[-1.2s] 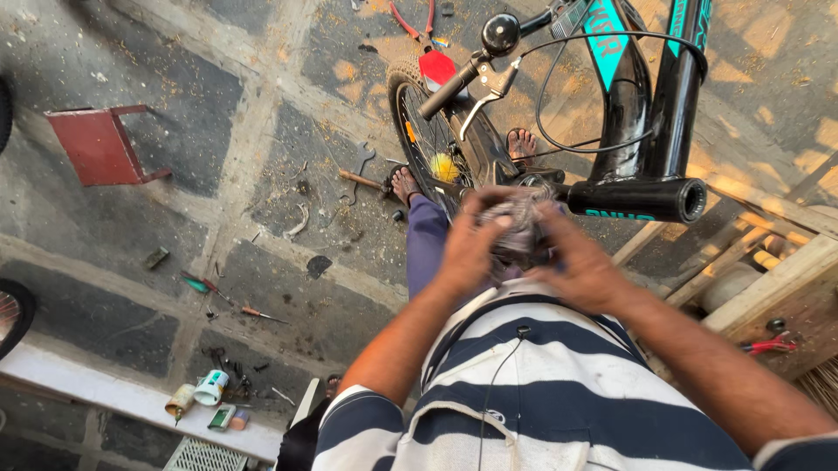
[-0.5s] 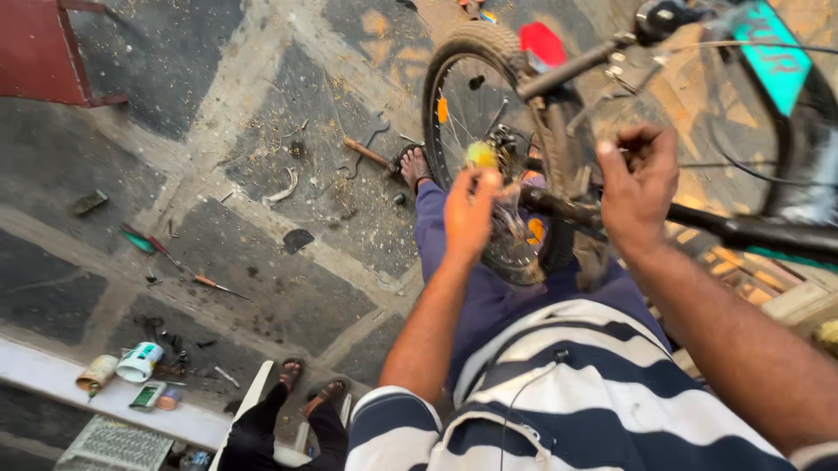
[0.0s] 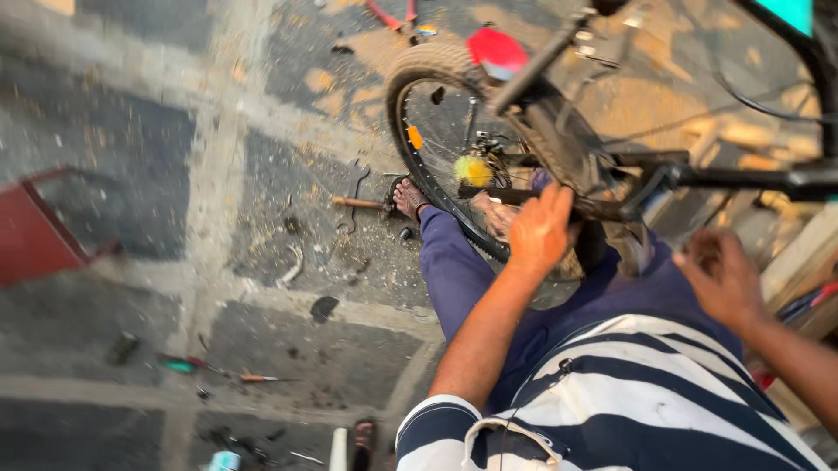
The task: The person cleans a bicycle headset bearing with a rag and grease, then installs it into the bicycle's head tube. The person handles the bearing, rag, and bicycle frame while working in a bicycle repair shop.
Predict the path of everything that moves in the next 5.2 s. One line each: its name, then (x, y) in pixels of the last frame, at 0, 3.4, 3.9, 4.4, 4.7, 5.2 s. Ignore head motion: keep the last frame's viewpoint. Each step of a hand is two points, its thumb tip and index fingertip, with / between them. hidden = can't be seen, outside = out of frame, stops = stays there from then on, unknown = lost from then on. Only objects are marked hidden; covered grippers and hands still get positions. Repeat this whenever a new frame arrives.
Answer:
headset bearing ring: hidden (551, 63) (551, 63) (538, 62) (618, 134) (781, 282)
bicycle front wheel with fork: (498, 157) (420, 224) (421, 221) (426, 216) (429, 213) (564, 185)
left hand: (581, 225)/(571, 188) (444, 307)/(423, 304) (442, 316)/(420, 307) unknown
right hand: (667, 252)/(689, 226) (569, 70)/(578, 64) (556, 73)/(558, 59) (533, 43)/(533, 44) (573, 100)/(573, 93) (764, 269)/(778, 268)

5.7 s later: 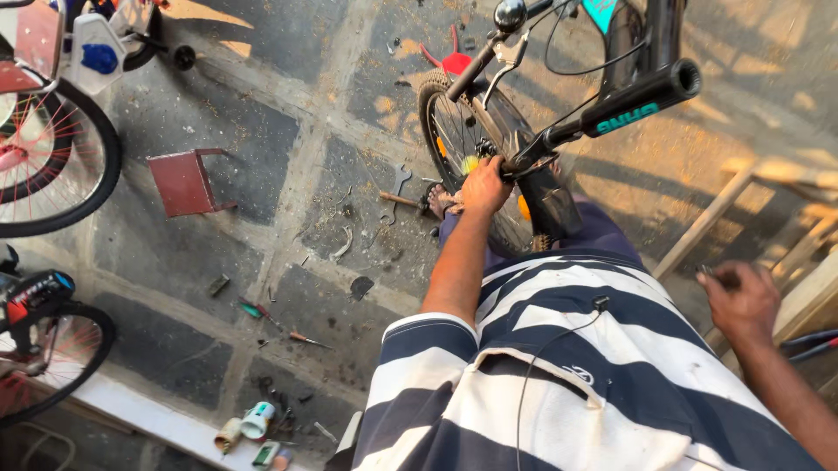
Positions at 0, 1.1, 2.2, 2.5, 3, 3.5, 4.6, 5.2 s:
dark patterned rag: hidden (583, 147) (592, 146) (596, 140) (589, 155) (608, 151) (676, 145) (820, 123)
headset bearing ring: (706, 272) (630, 160) (598, 90) (607, 91) (617, 103) (639, 101) (707, 98) (727, 114)
bicycle front wheel with fork: (491, 164) (468, 138) stops
left hand: (517, 172)/(507, 150) (577, 144)/(574, 133) (572, 106)/(578, 89) (583, 116)/(586, 101) (594, 127)/(596, 112) (618, 125)/(619, 109) (680, 118)/(682, 101) (711, 139)/(728, 118)
right hand: (691, 272)/(713, 276) (652, 168)/(649, 153) (612, 157)/(612, 146) (664, 144)/(675, 122) (624, 130)/(627, 120) (642, 127)/(645, 107) (669, 160)/(668, 131) (794, 103)/(810, 89)

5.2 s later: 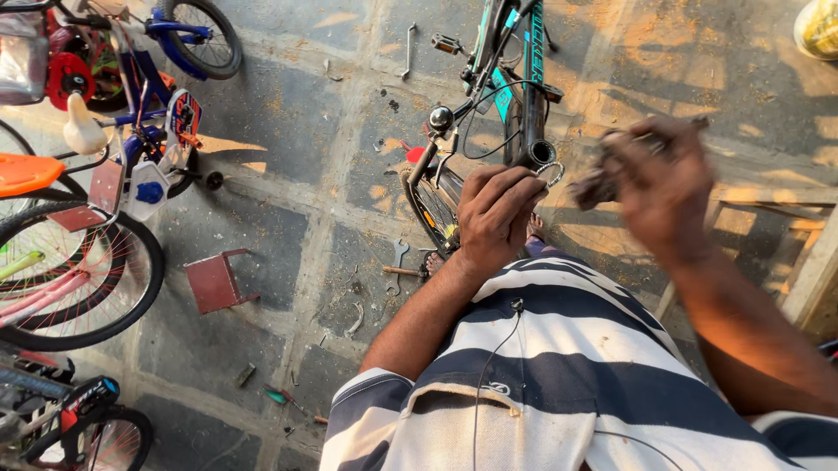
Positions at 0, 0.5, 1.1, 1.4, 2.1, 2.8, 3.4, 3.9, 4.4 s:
dark patterned rag: (615, 170) (632, 171) (647, 138) (585, 180) (630, 209) (619, 208) (622, 204) (620, 195) (606, 198)
headset bearing ring: (549, 174) (536, 164) (542, 152) (554, 157) (580, 177) (623, 160) (668, 140) (679, 128) (611, 144)
left hand: (541, 192)/(541, 178) (520, 180)/(524, 170) (527, 173)/(527, 161) (543, 179)/(548, 167) (567, 201)/(581, 188) (591, 235)/(581, 163) (561, 191)/(571, 175) (575, 178)/(567, 140) (592, 159)/(595, 152)
right hand: (598, 159)/(597, 150) (661, 130)/(684, 129) (673, 152)/(695, 100) (637, 163)/(626, 139) (647, 158)/(648, 149) (656, 158)/(638, 155) (697, 143)/(683, 141) (708, 135)/(699, 130) (650, 154)/(642, 147)

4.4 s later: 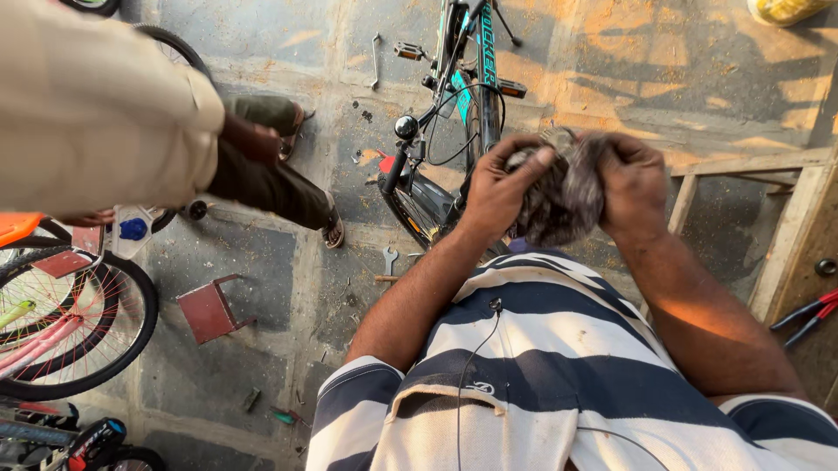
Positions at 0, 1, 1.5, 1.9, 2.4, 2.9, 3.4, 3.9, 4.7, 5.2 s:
dark patterned rag: (563, 191) (540, 98) (525, 123) (606, 130) (697, 85) (623, 111) (560, 185) (583, 165) (592, 169) (576, 155)
headset bearing ring: (560, 139) (606, 88) (562, 101) (531, 110) (541, 129) (551, 152) (548, 151) (562, 145) (549, 140) (553, 139)
left hand: (542, 155)/(546, 148) (611, 119)/(595, 101) (515, 82)/(511, 81) (522, 131)/(526, 118) (522, 144)/(534, 135) (542, 163)/(543, 154) (535, 165)/(543, 153) (553, 173)/(556, 156) (535, 152)/(540, 145) (549, 146)/(544, 139)
right hand: (600, 144)/(592, 138) (566, 89)/(551, 97) (554, 120)/(531, 112) (620, 122)/(624, 119) (717, 79)/(728, 75) (580, 144)/(563, 132) (566, 170)/(567, 154) (574, 154)/(575, 136) (589, 150)/(593, 141) (568, 142)/(577, 124)

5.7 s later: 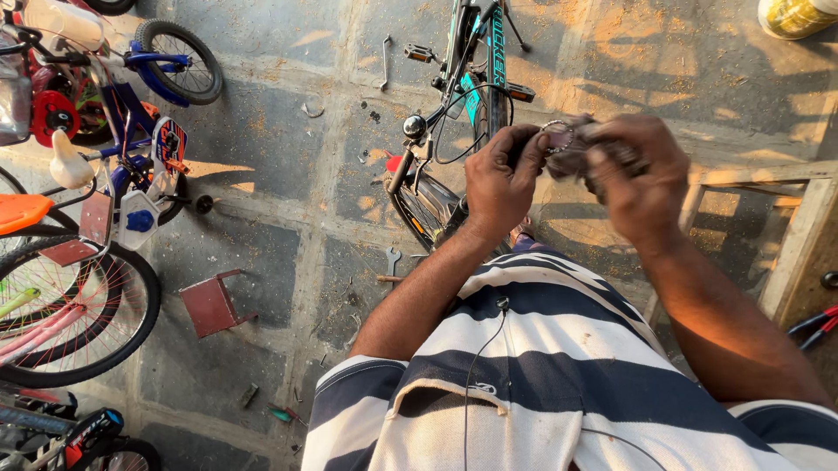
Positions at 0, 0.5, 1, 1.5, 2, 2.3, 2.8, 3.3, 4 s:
dark patterned rag: (589, 154) (583, 169) (596, 164) (577, 171) (583, 179) (590, 185) (569, 207) (604, 141) (645, 178)
headset bearing ring: (557, 136) (554, 134) (610, 126) (590, 134) (600, 138) (616, 141) (577, 173) (564, 176) (571, 171)
left hand: (543, 136)/(541, 132) (540, 138)/(542, 135) (555, 176)/(556, 149) (567, 168)/(564, 143) (564, 179)/(574, 150) (551, 226)/(560, 178) (575, 202)/(588, 151) (559, 202)/(570, 151) (568, 197)/(581, 150)
right hand: (591, 148)/(597, 138) (599, 153)/(595, 146) (625, 130)/(626, 126) (607, 138)/(605, 142) (617, 137)/(616, 139) (633, 143)/(632, 139) (592, 173)/(603, 154) (588, 202)/(588, 180) (648, 156)/(661, 149)

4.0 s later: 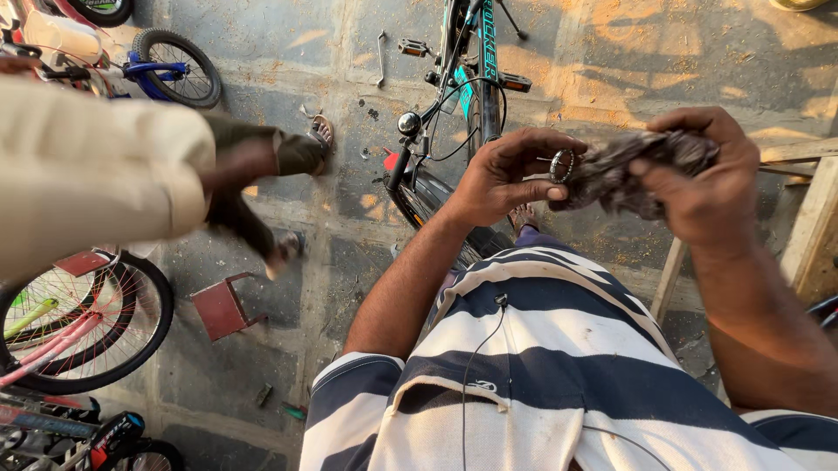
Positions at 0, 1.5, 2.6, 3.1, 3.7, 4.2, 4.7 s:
dark patterned rag: (635, 170) (811, 284) outside hidden hidden hidden hidden
headset bearing ring: (562, 165) (536, 192) hidden hidden (444, 118) (518, 129) (420, 175)
left hand: (560, 192)/(572, 143) (538, 209)/(538, 178) unknown
right hand: (639, 147)/(652, 139) (753, 253)/(785, 246) outside outside outside (595, 170)/(607, 120) (536, 213)/(524, 184)

